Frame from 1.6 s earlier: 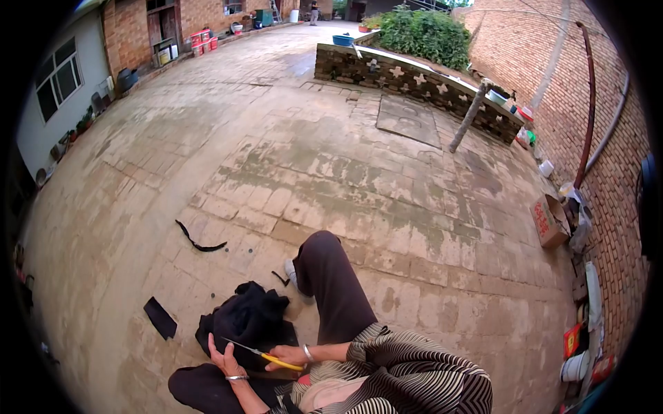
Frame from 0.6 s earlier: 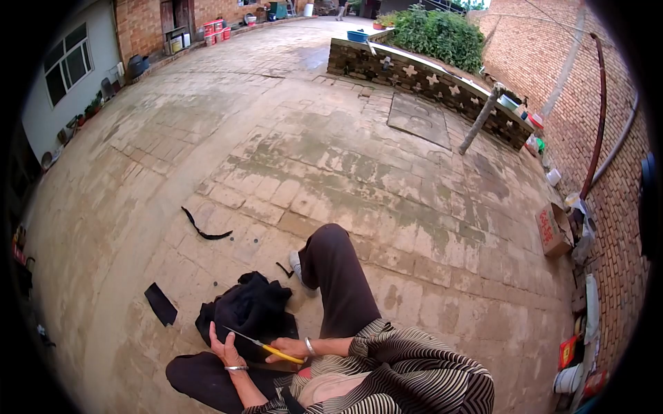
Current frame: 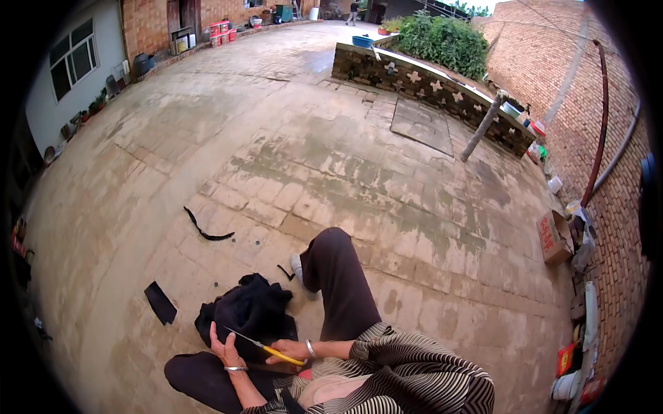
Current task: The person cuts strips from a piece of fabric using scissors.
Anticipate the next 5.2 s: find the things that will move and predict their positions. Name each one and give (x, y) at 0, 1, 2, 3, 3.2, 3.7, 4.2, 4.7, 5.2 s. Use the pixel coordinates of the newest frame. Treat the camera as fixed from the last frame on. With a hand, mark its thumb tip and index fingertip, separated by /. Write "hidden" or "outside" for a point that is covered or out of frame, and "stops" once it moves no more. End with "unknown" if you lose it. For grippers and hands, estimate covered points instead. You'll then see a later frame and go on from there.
black fabric garment: (247, 314) (248, 314) (248, 314) (244, 314) (242, 316) (229, 323) stops
right hand: (266, 364)/(275, 357) (265, 362)/(278, 362) (265, 362)/(278, 362) (265, 360)/(273, 354) (265, 359)/(276, 355) (261, 345)/(271, 353) stops

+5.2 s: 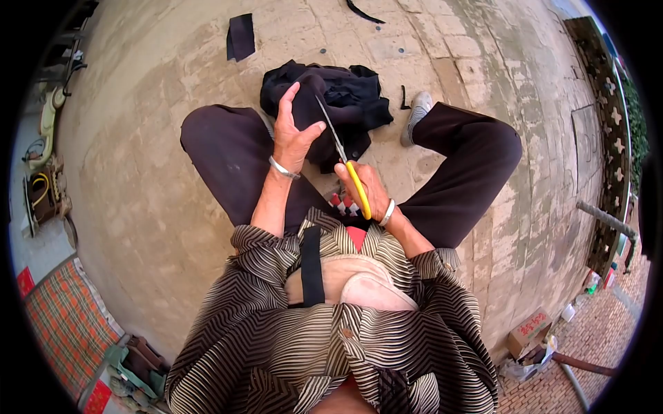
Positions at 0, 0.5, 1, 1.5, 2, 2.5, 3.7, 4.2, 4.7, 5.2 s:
black fabric garment: (326, 109) (328, 107) (329, 107) (328, 107) (350, 104) (350, 106) (326, 107) stops
left hand: (326, 125)/(302, 85) (328, 130)/(304, 85) (328, 130)/(304, 85) (305, 112)/(302, 86) (312, 113)/(286, 78) (313, 118)/(286, 79) (316, 120)/(284, 74) (319, 123)/(284, 79) (320, 123)/(285, 80) (323, 127)/(291, 81)

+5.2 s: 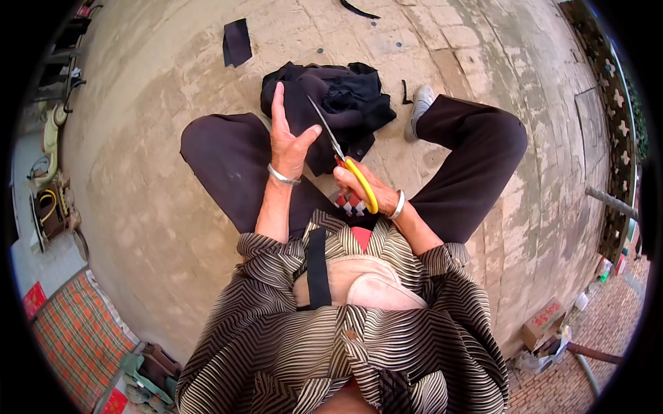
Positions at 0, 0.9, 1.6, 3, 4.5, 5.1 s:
left hand: (322, 129)/(286, 84) (312, 123)/(297, 88) (315, 121)/(287, 83) (324, 129)/(295, 86) (299, 122)/(288, 92) (314, 127)/(299, 91)
right hand: (335, 169)/(344, 181) (336, 167)/(350, 186) (337, 176)/(344, 185) (335, 165)/(344, 182) (336, 175)/(353, 191) (337, 175)/(345, 188)

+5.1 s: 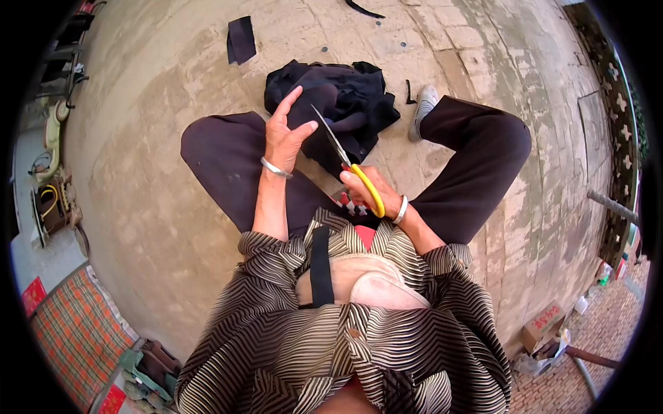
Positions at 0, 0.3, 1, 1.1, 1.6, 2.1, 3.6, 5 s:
right hand: (341, 173)/(349, 187) (340, 178)/(344, 182) (338, 164)/(345, 181) stops

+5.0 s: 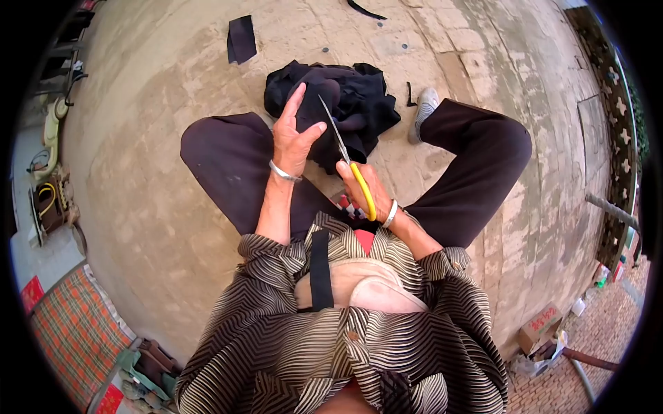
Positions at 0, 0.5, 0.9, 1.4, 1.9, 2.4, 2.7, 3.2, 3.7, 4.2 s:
left hand: (327, 127)/(307, 87) (317, 118)/(297, 85) (301, 110)/(302, 103) (312, 116)/(308, 103) (321, 126)/(310, 97) (323, 130)/(306, 89) (322, 128)/(304, 87) (324, 132)/(313, 92) (322, 127)/(313, 93) (326, 131)/(307, 86)

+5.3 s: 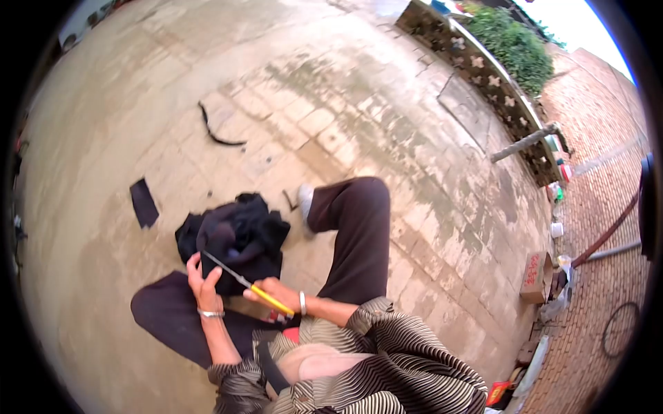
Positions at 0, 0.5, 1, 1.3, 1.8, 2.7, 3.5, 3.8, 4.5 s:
black fabric garment: (234, 240) (235, 241) (220, 249) (217, 250) (218, 253) stops
left hand: (218, 269)/(202, 252) (212, 264)/(207, 260) (209, 263)/(207, 261) (207, 262)/(203, 258) (206, 265)/(202, 261) (209, 263)/(207, 263) (215, 267)/(214, 269) (215, 267)/(216, 268) (222, 270)/(222, 274)
right hand: (245, 291)/(261, 299) (243, 292)/(260, 300) (247, 292)/(261, 300) (249, 297)/(259, 300) (254, 302)/(261, 305) (243, 291)/(260, 301) stops

